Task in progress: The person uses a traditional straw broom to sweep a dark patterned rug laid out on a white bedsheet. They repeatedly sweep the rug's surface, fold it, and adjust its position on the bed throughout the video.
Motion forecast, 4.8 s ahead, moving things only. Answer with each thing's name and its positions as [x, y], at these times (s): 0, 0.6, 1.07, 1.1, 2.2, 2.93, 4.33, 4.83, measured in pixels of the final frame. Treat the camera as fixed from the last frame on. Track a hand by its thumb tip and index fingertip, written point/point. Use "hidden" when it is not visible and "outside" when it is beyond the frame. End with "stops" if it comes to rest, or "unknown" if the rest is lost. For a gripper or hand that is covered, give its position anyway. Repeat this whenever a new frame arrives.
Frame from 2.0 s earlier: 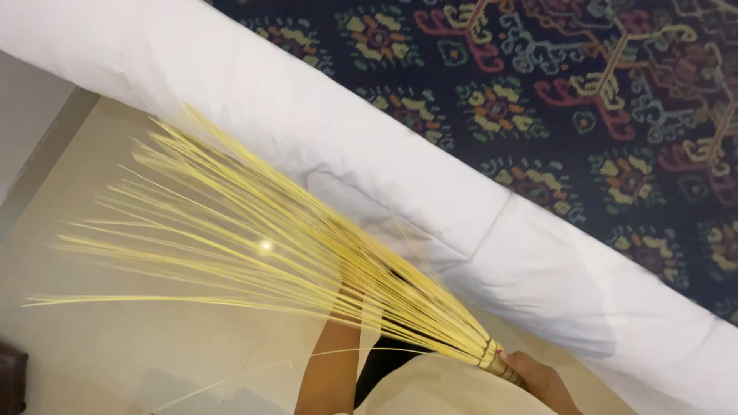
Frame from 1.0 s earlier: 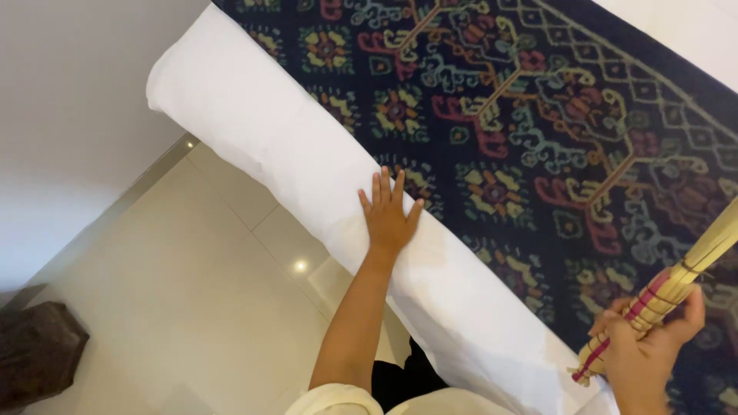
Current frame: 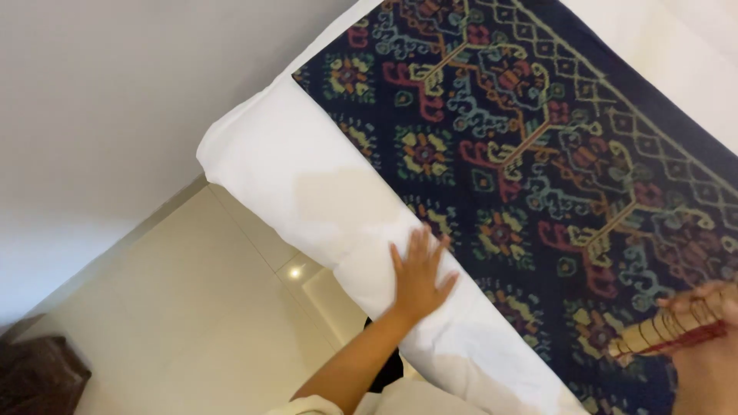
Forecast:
straw hand broom: [690, 322] [503, 122] [580, 48] [550, 51] outside outside outside [735, 345]
left hand: [460, 278]/[446, 240] [395, 160]/[370, 135] [394, 163]/[368, 136] [394, 163]/[369, 136] [388, 148]/[368, 122] [563, 230]/[572, 194] [624, 343]/[642, 308] unknown
right hand: [728, 304]/[712, 281] [568, 214]/[563, 207] [572, 147]/[579, 136] [560, 156]/[567, 139] outside outside outside outside

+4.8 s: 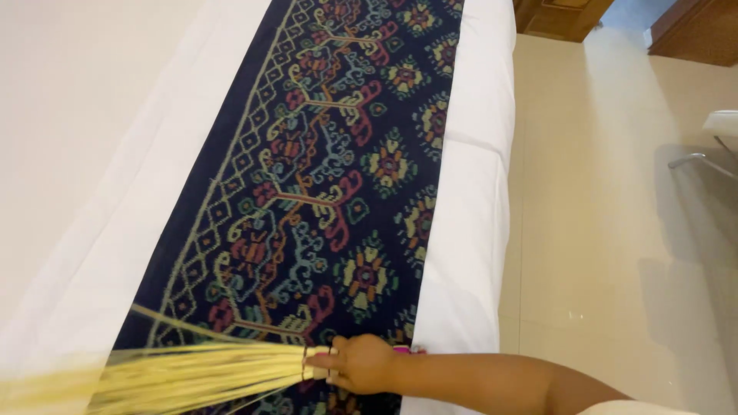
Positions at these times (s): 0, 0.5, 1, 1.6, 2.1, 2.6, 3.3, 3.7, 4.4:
straw hand broom: [213, 373] [269, 190] [240, 246] [280, 151] [197, 305] [206, 298] [209, 310] [204, 289] [243, 316]
right hand: [329, 375]/[312, 357] [352, 301]/[347, 265] [333, 273]/[320, 250] [322, 260]/[321, 226] [284, 399]/[276, 361] [285, 396]/[279, 362] outside/[284, 382] [278, 385]/[273, 351] outside/[313, 403]

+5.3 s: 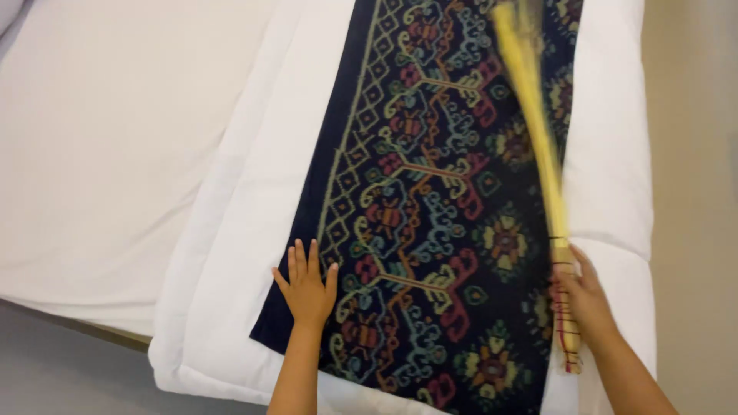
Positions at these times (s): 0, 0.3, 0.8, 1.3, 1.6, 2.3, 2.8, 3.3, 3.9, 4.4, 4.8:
straw hand broom: [542, 156] [621, 141] [269, 138] [290, 117] [307, 96] [421, 75] stops
dark patterned runner rug: [438, 190] [438, 190] [438, 190] [521, 168] [510, 187] [552, 145] [546, 170] [549, 175] [549, 183] [545, 189] [543, 187]
left hand: [337, 268]/[313, 244] [324, 273]/[307, 264] [332, 283]/[333, 270] [372, 230]/[349, 235] [327, 221]/[302, 212] [374, 216]/[372, 203] [392, 207]/[388, 191] [398, 219]/[395, 202] [403, 234]/[397, 209] [394, 234]/[386, 228] [399, 227]/[395, 223]
right hand: [556, 275]/[567, 249] [536, 243]/[583, 213] [459, 253]/[463, 216] [602, 280]/[611, 279] [623, 292]/[627, 285] [620, 302]/[615, 297] [655, 320]/[647, 324] [641, 327]/[637, 331] [637, 333]/[631, 341] [639, 329]/[633, 334] [652, 327]/[647, 333]

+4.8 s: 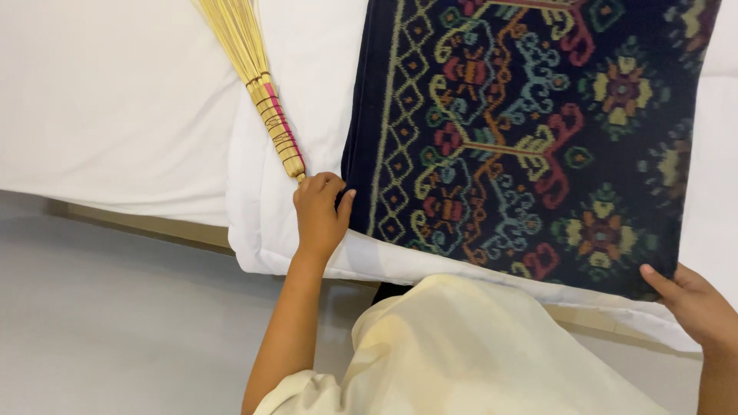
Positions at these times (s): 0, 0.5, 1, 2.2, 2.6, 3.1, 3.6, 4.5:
dark patterned runner rug: [525, 138] [524, 139] [517, 127] [515, 119] [514, 124] [505, 115] [497, 81] [497, 81]
left hand: [352, 194]/[347, 190] [352, 194]/[349, 190] [335, 207]/[331, 216] [344, 233]/[347, 227] [334, 243]/[325, 250] [335, 227]/[327, 226] [477, 134]/[475, 93] [483, 93]/[471, 46]
right hand: [647, 269]/[640, 271] [661, 263]/[647, 257] [670, 253]/[670, 249] [659, 266]/[653, 262] [657, 270]/[651, 275] [634, 261]/[643, 257] [485, 154]/[495, 116] [512, 104]/[526, 69]

